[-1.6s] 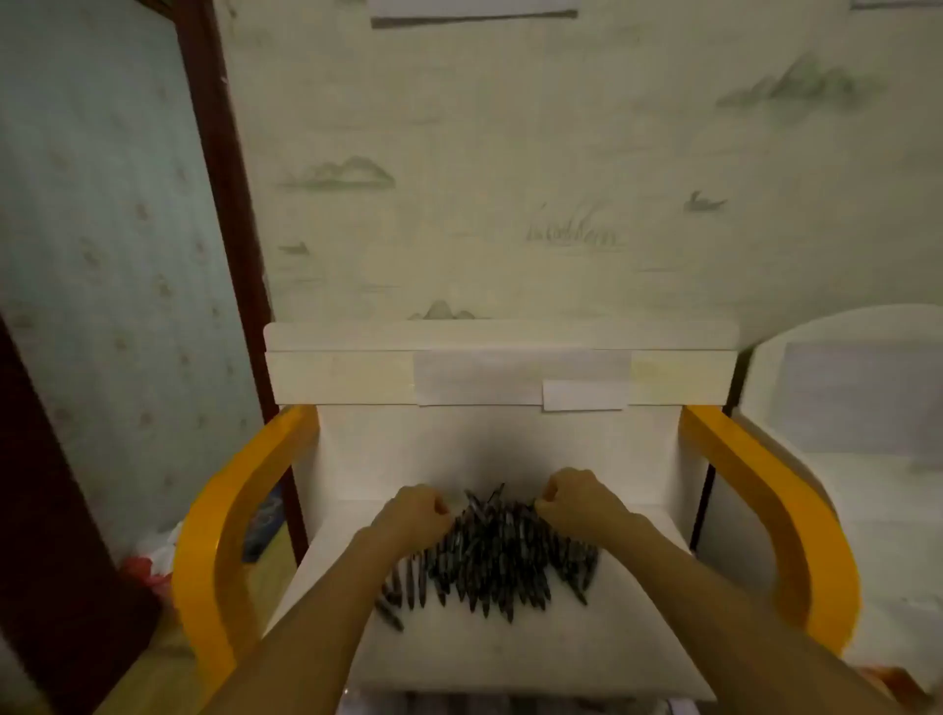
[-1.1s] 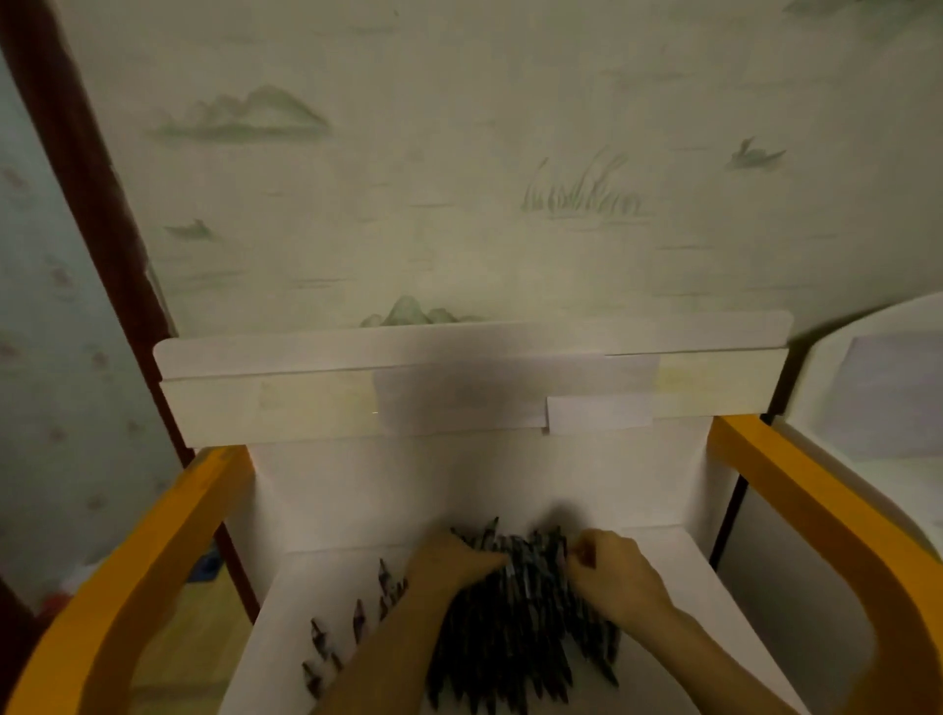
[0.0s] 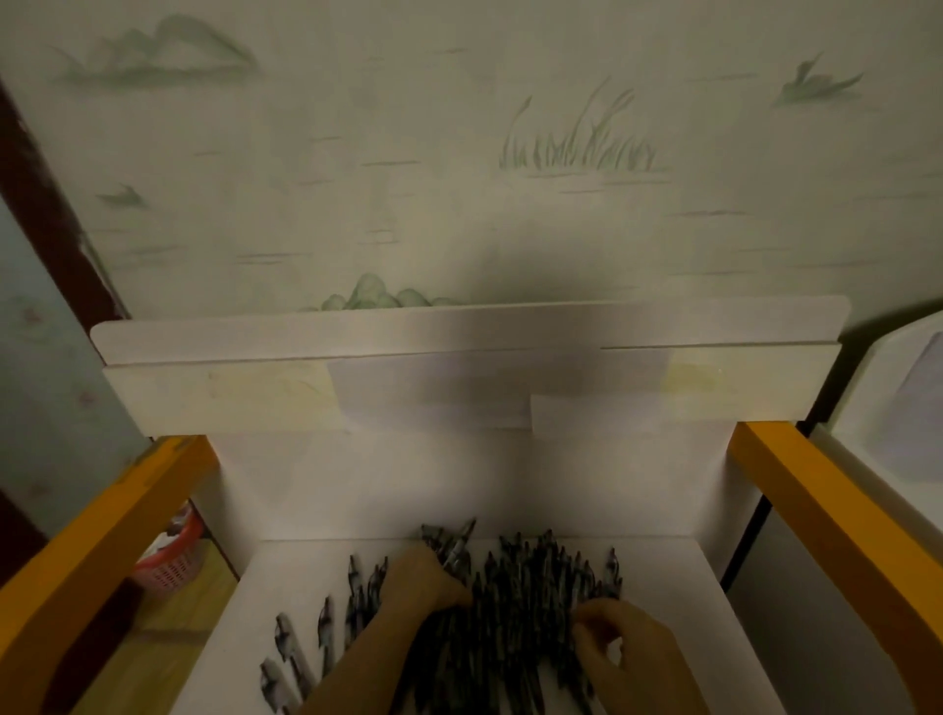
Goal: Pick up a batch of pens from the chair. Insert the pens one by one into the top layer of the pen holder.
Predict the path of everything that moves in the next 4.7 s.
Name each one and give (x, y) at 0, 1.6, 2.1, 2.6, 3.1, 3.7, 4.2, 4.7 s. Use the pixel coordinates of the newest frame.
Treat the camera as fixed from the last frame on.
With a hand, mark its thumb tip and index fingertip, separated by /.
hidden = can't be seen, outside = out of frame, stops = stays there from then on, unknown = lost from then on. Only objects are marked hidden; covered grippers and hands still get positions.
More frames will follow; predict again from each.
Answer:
bunch of black pens: (442, 597) (478, 692) outside hidden hidden outside outside outside
left hand: (470, 598)/(444, 574) (517, 627)/(493, 630) unknown
right hand: (571, 642)/(565, 628) (611, 682)/(600, 673) unknown

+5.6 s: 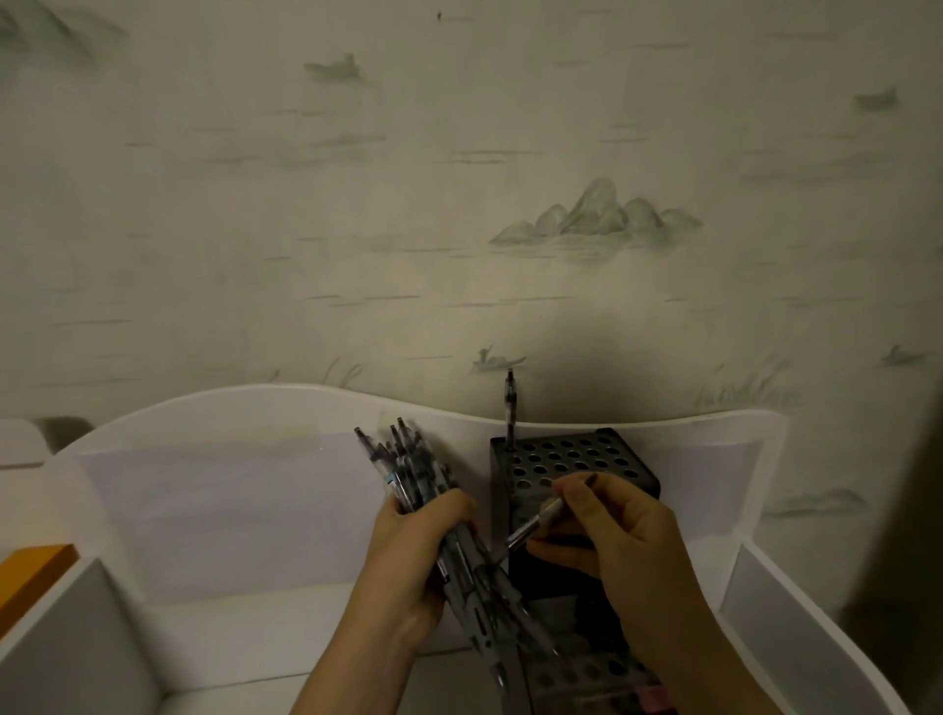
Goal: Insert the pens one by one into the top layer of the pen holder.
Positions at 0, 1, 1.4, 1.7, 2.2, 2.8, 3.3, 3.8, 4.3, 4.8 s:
bunch of black pens: (452, 548) (460, 531) (435, 542) (433, 549) (432, 546) (432, 551) (433, 553) (441, 535) (442, 538) (446, 547)
black click pen: (539, 519) (592, 519) (661, 430) (574, 389) (544, 382) (536, 394) (532, 407) (535, 418) (530, 419) (535, 426)
left hand: (482, 509)/(463, 494) (481, 496)/(461, 477) (454, 507)/(442, 490) (468, 532)/(456, 499) (477, 550)/(463, 491) (481, 562)/(467, 499) (482, 572)/(471, 504) (492, 562)/(477, 498) (486, 572)/(473, 508) (482, 534)/(470, 490)
right hand: (568, 488)/(547, 495) (635, 496)/(610, 498) (700, 391)/(683, 402) (579, 336)/(577, 337) (539, 330)/(538, 331) (527, 345)/(527, 342) (519, 366)/(525, 357) (512, 393)/(532, 384) (504, 403)/(529, 387) (509, 405)/(534, 385)

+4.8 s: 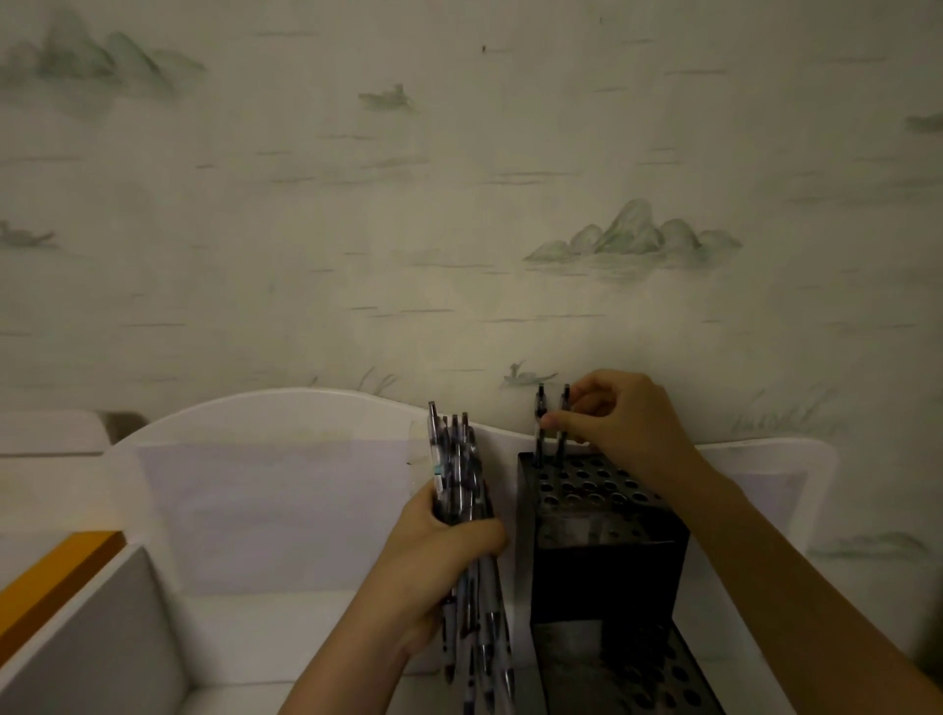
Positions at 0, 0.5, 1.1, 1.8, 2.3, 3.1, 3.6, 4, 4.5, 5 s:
bunch of black pens: (470, 557) (470, 556) (479, 561) (488, 562) (488, 563) (492, 565) (481, 567) (484, 557) (478, 551) (475, 551)
black click pen: hidden hidden hidden hidden (510, 523) (535, 515) (600, 484) (632, 407) (603, 407) (593, 418)
left hand: (507, 546)/(495, 502) (510, 547)/(489, 505) (521, 547)/(509, 495) (526, 550)/(524, 510) (531, 550)/(532, 510) (557, 530)/(537, 487) (538, 541)/(514, 507) (534, 533)/(514, 495) (526, 525)/(504, 488) (526, 525)/(504, 488)
right hand: (538, 419)/(563, 400) (545, 430)/(566, 398) (565, 430)/(588, 398) (502, 469)/(509, 473) (499, 472)/(510, 482) (539, 463)/(535, 476) (595, 423)/(595, 430) (616, 363)/(627, 365) (596, 372)/(610, 364) (583, 387)/(599, 382)

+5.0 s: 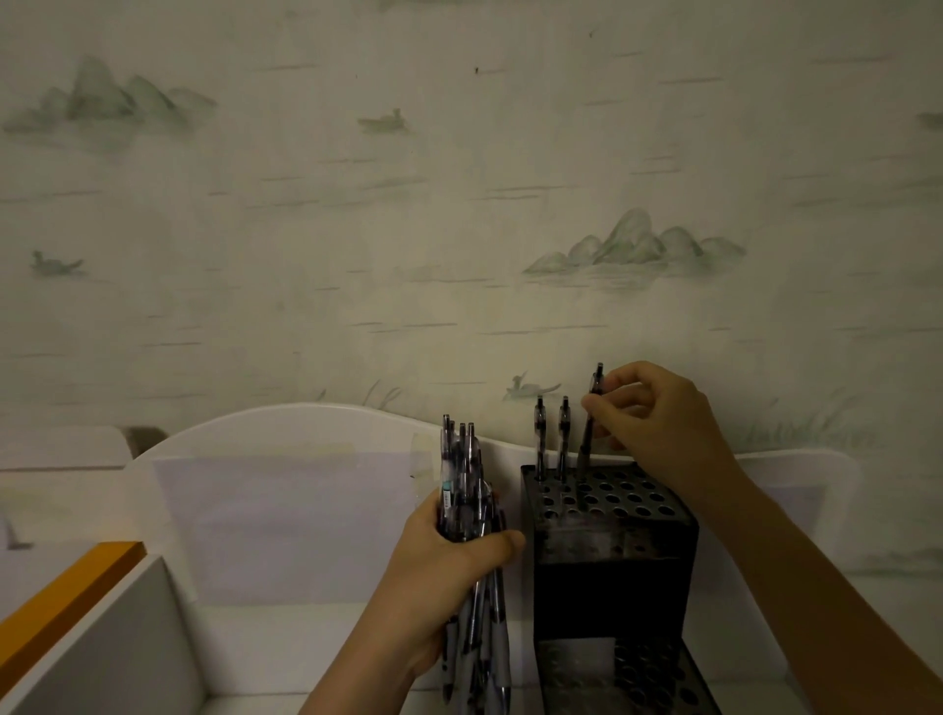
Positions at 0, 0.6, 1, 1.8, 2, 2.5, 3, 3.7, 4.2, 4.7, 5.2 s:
bunch of black pens: (471, 565) (472, 567) (475, 571) (483, 582) (486, 587) (495, 592) (493, 590) (471, 591) (474, 579) (481, 561) (480, 560)
black click pen: hidden hidden hidden hidden hidden (510, 576) (517, 564) (537, 560) (579, 512) (606, 474) (627, 415)
left hand: (523, 540)/(501, 501) (525, 542)/(499, 503) (523, 546)/(503, 509) (536, 555)/(518, 514) (541, 559)/(524, 521) (547, 571)/(536, 521) (546, 568)/(534, 527) (510, 530)/(497, 515) (516, 534)/(495, 503) (529, 515)/(506, 481) (530, 517)/(502, 469)
right hand: (583, 399)/(599, 393) (572, 430)/(589, 422) (576, 430)/(598, 403) (516, 495)/(522, 491) (509, 507)/(513, 506) (497, 511)/(507, 514) (509, 505)/(513, 511) (547, 477)/(548, 485) (583, 434)/(588, 439) (602, 408)/(604, 406) (633, 362)/(634, 357)

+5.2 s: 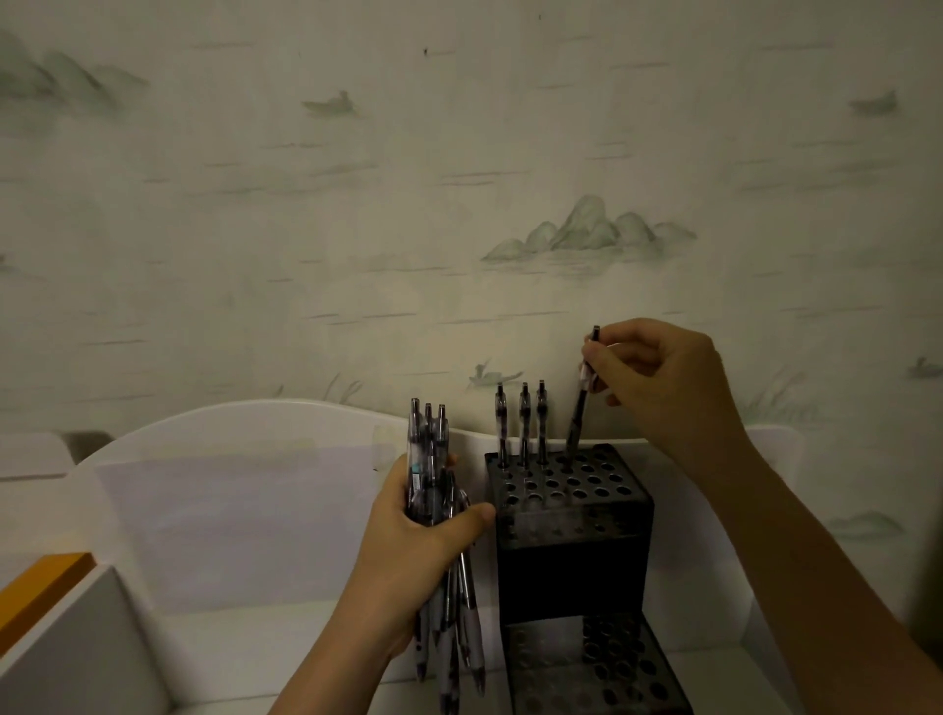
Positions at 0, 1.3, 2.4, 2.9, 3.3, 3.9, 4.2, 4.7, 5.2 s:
bunch of black pens: (441, 548) (442, 547) (444, 551) (456, 552) (450, 550) (444, 527) (438, 531) (448, 509) (450, 518)
black click pen: (582, 398) (561, 430) stops
black click pen: hidden hidden hidden hidden hidden (485, 572) (490, 579) (503, 549) (554, 509)
left hand: (490, 504)/(462, 457) (493, 509)/(463, 460) (499, 512)/(468, 463) (507, 517)/(479, 467) (501, 510)/(470, 465) (493, 489)/(464, 444) (485, 487)/(456, 445) (500, 468)/(469, 426) (508, 471)/(475, 428)
right hand: (587, 347)/(589, 341) (555, 392)/(562, 390) (540, 402)/(565, 397) (547, 398)/(578, 382) (489, 502)/(510, 500) (465, 591)/(480, 579) (474, 584)/(484, 574) (492, 555)/(493, 557) (546, 530)/(542, 515)

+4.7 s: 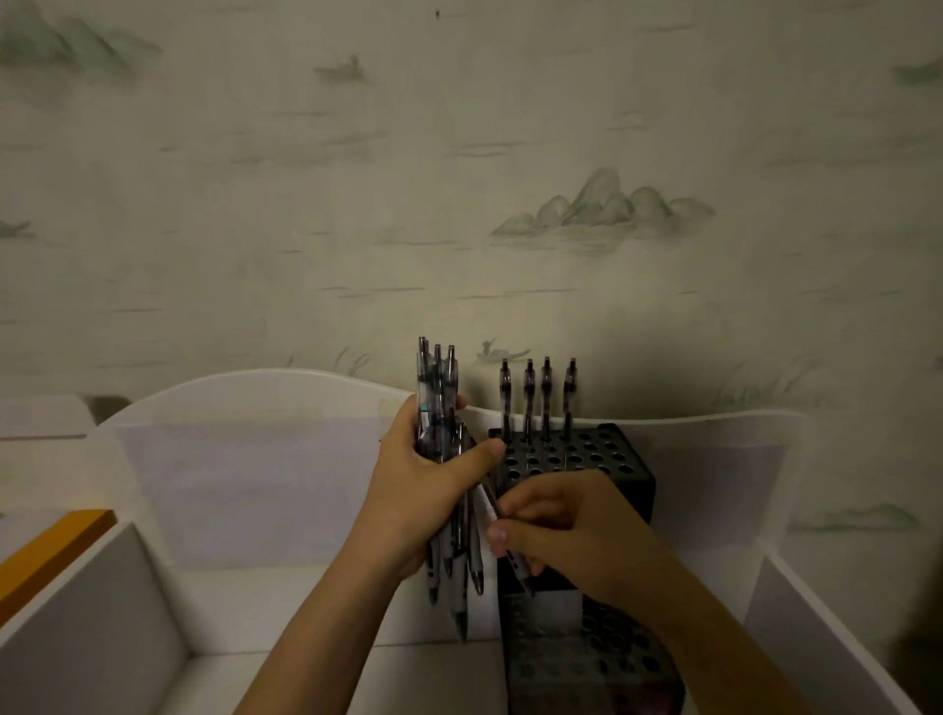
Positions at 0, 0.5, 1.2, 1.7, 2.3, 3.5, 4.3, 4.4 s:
bunch of black pens: (448, 479) (449, 488) (435, 507) (437, 506) (444, 507) (457, 509) stops
black click pen: (500, 519) (551, 482) (621, 364) (620, 363) (612, 371) (592, 406) stops
left hand: (500, 441)/(471, 399) (507, 444)/(476, 401) (490, 469)/(465, 418) (491, 472)/(467, 421) (496, 477)/(472, 425) (511, 477)/(485, 427) (499, 479)/(484, 427) (495, 473)/(483, 423)
right hand: (490, 525)/(490, 527) (544, 503)/(540, 489) (603, 371)/(611, 366) (603, 372)/(607, 346) (601, 376)/(596, 364) (586, 428)/(579, 411) (559, 447)/(558, 426) (536, 474)/(539, 456)

